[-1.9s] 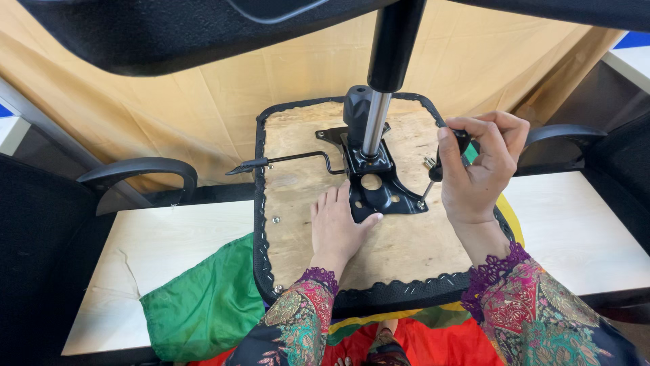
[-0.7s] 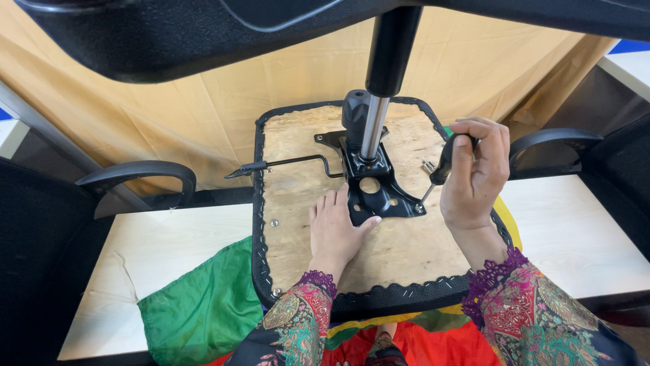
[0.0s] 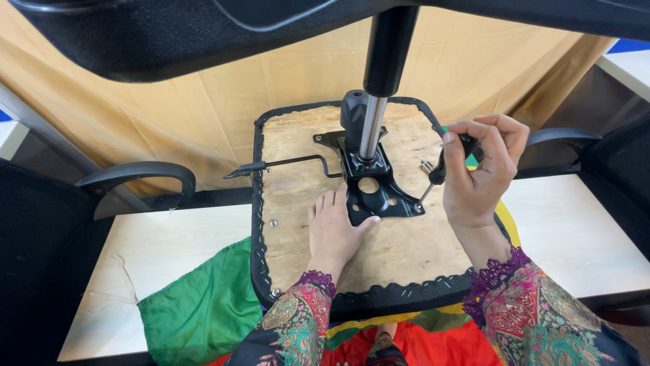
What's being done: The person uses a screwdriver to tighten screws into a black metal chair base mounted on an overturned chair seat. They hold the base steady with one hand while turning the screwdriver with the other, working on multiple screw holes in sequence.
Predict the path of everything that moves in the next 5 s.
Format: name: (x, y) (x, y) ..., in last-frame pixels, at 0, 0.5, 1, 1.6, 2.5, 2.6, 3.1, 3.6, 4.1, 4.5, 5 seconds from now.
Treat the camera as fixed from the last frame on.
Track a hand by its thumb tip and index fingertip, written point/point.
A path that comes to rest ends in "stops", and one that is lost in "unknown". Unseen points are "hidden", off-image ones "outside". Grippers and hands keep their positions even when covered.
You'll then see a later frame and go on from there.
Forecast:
right hand: (452, 135)/(453, 134) (467, 140)/(456, 135) (457, 136)/(449, 133) (453, 138)/(448, 134) (454, 139)/(455, 135) (445, 138)/(454, 136) (459, 133)/(463, 134) (466, 131)/(463, 128) (463, 133)/(450, 125) (446, 135)/(440, 127) (443, 131)/(443, 125)

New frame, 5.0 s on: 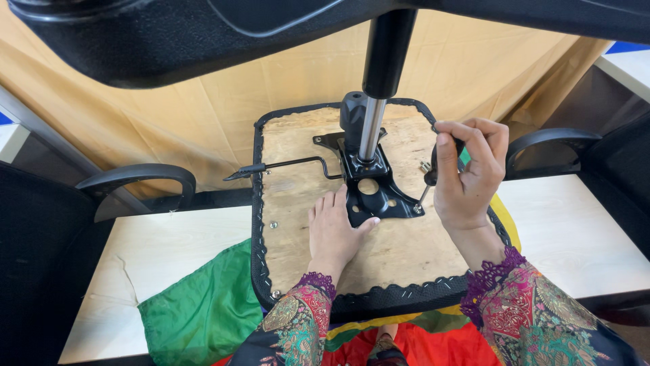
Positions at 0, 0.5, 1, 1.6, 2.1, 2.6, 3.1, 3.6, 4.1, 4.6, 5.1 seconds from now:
black-handled screwdriver: (433, 173) (437, 172) (445, 166) (446, 168) (447, 167) (440, 168) (436, 171) (437, 173) (445, 169) stops
right hand: (441, 133)/(441, 128) (445, 132)/(448, 129) (469, 135)/(464, 128) (470, 138)/(457, 130) (467, 138)/(462, 128) (448, 133)/(452, 123) (442, 135)/(447, 127) (441, 138)/(453, 136) (467, 142)/(462, 129) (446, 136)/(447, 128) (450, 133)/(457, 131)

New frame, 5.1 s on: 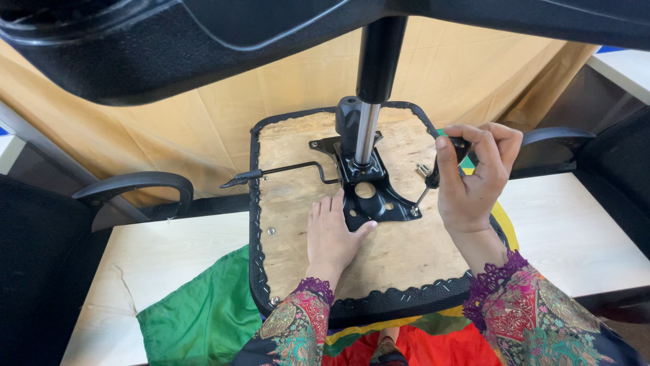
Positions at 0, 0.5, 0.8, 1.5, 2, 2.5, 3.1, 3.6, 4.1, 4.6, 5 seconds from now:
right hand: (441, 138)/(448, 136) (446, 134)/(445, 130) (442, 141)/(439, 134) (446, 144)/(439, 137) (444, 142)/(440, 137) (430, 142)/(431, 137) (428, 143)/(429, 137) (445, 144)/(434, 139) (441, 140)/(433, 137) (435, 139)/(434, 131) (436, 142)/(441, 136)

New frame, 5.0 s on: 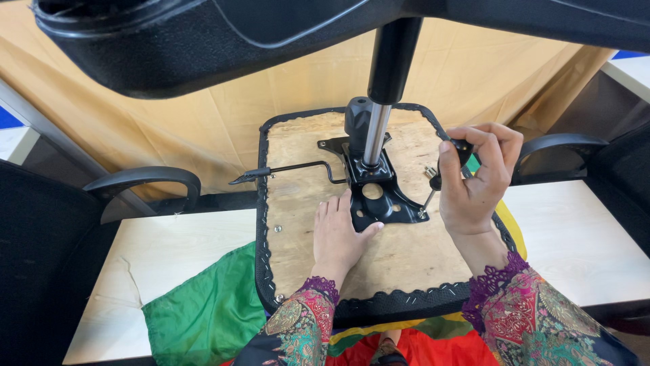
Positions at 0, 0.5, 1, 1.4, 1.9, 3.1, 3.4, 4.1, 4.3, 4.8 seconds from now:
right hand: (447, 145)/(452, 139) (460, 149)/(448, 139) (449, 144)/(442, 135) (436, 148)/(436, 142) (456, 144)/(448, 138) (456, 143)/(446, 138) (444, 142)/(447, 138) (437, 140)/(448, 137) (446, 142)/(445, 136) (442, 143)/(447, 139)

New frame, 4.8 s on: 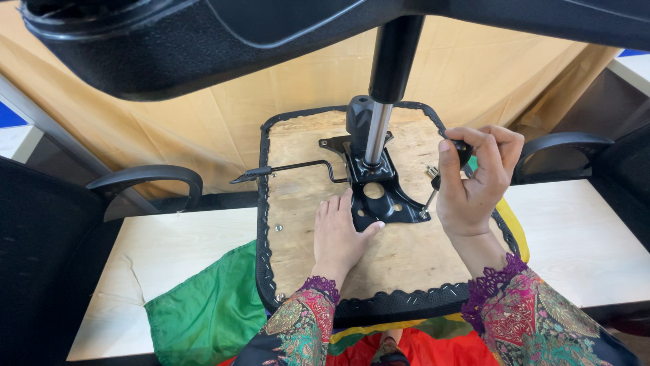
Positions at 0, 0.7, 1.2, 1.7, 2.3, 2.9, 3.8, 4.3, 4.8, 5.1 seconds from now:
right hand: (443, 141)/(449, 137) (443, 140)/(445, 139) (448, 135)/(450, 140) (438, 133)/(445, 138) (435, 143)/(449, 144) (458, 141)/(453, 139) (440, 141)/(445, 135) stops

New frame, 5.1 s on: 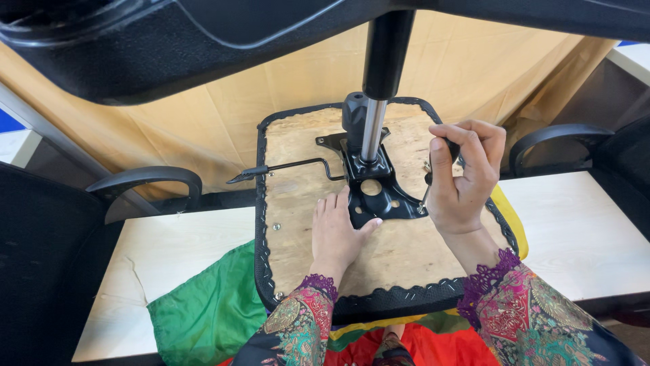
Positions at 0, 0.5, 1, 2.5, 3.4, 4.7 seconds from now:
black-handled screwdriver: (431, 174) (433, 173) (452, 165) (445, 168) (436, 174) (434, 174)
right hand: (435, 138)/(435, 130) (433, 139)/(442, 137) (487, 132)/(471, 125) (470, 138)/(458, 125) (443, 137)/(448, 132) (433, 145)/(441, 134)

